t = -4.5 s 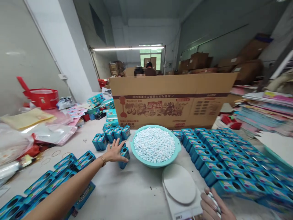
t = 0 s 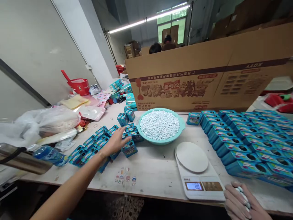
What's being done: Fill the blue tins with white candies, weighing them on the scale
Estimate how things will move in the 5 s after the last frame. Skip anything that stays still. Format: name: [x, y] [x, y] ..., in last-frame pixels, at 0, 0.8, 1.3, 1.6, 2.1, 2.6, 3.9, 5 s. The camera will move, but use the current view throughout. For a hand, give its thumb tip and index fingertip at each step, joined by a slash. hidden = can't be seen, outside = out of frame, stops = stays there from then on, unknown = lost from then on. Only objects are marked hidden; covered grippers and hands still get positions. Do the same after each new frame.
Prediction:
blue candy tin: [128, 145] [152, 153] [196, 145] [194, 148] [194, 148] [196, 146] stops
blue candy tin: [130, 149] [156, 162] [200, 155] [173, 165] [155, 157] stops
handful of white candies: hidden [231, 194] [259, 210] [263, 201] [248, 169] [215, 131] [221, 130] [256, 158]
left hand: [132, 137]/[128, 128] [154, 165]/[158, 152] [197, 158]/[200, 148] [175, 166]/[174, 157] [157, 158]/[154, 148] [203, 150]/[196, 134] [207, 151]/[201, 139] [186, 156]/[188, 148]

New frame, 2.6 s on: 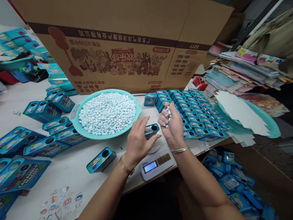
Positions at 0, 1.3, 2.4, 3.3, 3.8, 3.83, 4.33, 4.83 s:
handful of white candies: [168, 114] [172, 111] [194, 133] [194, 135] [196, 135] [196, 135] [191, 134] [181, 130]
left hand: [157, 135]/[151, 119] [160, 133]/[155, 123] [141, 148]/[143, 139] [150, 139]/[153, 132] [159, 134]/[162, 130] [159, 134]/[161, 130] [143, 132]/[144, 123] [149, 134]/[148, 123]
right hand: [173, 99]/[167, 107] [173, 102]/[172, 109] [194, 124]/[195, 130] [194, 127]/[193, 132] [197, 129]/[196, 134] [197, 129]/[196, 134] [191, 128]/[191, 133] [183, 124]/[178, 128]

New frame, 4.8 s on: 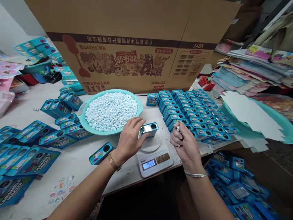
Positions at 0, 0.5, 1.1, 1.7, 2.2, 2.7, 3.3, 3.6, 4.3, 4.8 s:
blue candy tin: [149, 130] [150, 129] [154, 117] [151, 103] stops
blue candy tin: [102, 154] [102, 154] [102, 154] [102, 154] [107, 155] [152, 130] [149, 131] [149, 131] [154, 128] [155, 127]
handful of white candies: [178, 129] [158, 124] [190, 129] [187, 143] [184, 155] [174, 126] [172, 115] [170, 115] [159, 120] hidden
left hand: [147, 132]/[147, 121] [152, 134]/[150, 121] [156, 119]/[154, 115] [151, 103]/[148, 86] [111, 155]/[110, 147] [155, 135]/[156, 125] [110, 160]/[104, 149] [138, 145]/[134, 131] [160, 131]/[159, 124] [161, 131]/[160, 124]
right hand: [180, 123]/[176, 127] [153, 121]/[151, 125] [183, 123]/[177, 126] [198, 151]/[191, 154] [184, 147]/[185, 151] [177, 113]/[176, 119] [173, 105]/[171, 112] [171, 103]/[169, 112] [162, 110]/[157, 115] [160, 113]/[156, 115]

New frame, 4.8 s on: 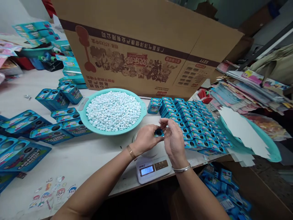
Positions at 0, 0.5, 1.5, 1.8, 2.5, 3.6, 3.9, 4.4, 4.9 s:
blue candy tin: [157, 133] [158, 133] [152, 138] stops
blue candy tin: [50, 134] [50, 134] [50, 134] [50, 134] [49, 140] [112, 160] stops
handful of white candies: hidden hidden hidden hidden [128, 95] [171, 124] [171, 125] [170, 123] [187, 125]
left hand: [164, 137]/[163, 130] [165, 139]/[163, 130] [95, 167]/[93, 159] [68, 156]/[49, 144] [47, 138]/[48, 127] [115, 163]/[107, 141] [114, 163]/[106, 142] [111, 164]/[103, 144] [114, 162]/[103, 140]
right hand: [169, 120]/[163, 121] [171, 122]/[166, 116] [118, 93]/[119, 95] unknown

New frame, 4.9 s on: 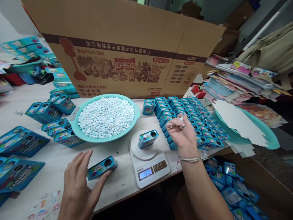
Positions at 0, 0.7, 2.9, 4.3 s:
blue candy tin: [148, 139] [148, 139] hidden [149, 115]
blue candy tin: [102, 168] [102, 168] [102, 168] [135, 148]
handful of white candies: [179, 123] [188, 171] [181, 167] [177, 169]
left hand: [107, 171]/[93, 149] [144, 149]/[145, 137] unknown
right hand: [183, 114]/[182, 118] [189, 164]/[189, 168] [181, 157]/[181, 159] [175, 162]/[179, 165]

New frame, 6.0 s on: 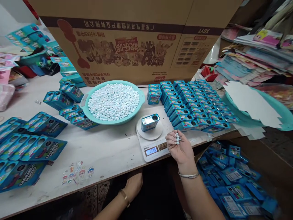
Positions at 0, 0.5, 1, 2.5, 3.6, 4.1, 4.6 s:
handful of white candies: [177, 138] [178, 137] [176, 141] [162, 108] hidden hidden hidden
right hand: [175, 131]/[179, 133] [175, 128]/[179, 132] [174, 132]/[177, 135] [165, 97]/[163, 100] [186, 111]/[185, 116] [193, 126]/[194, 129] [192, 122]/[191, 126]

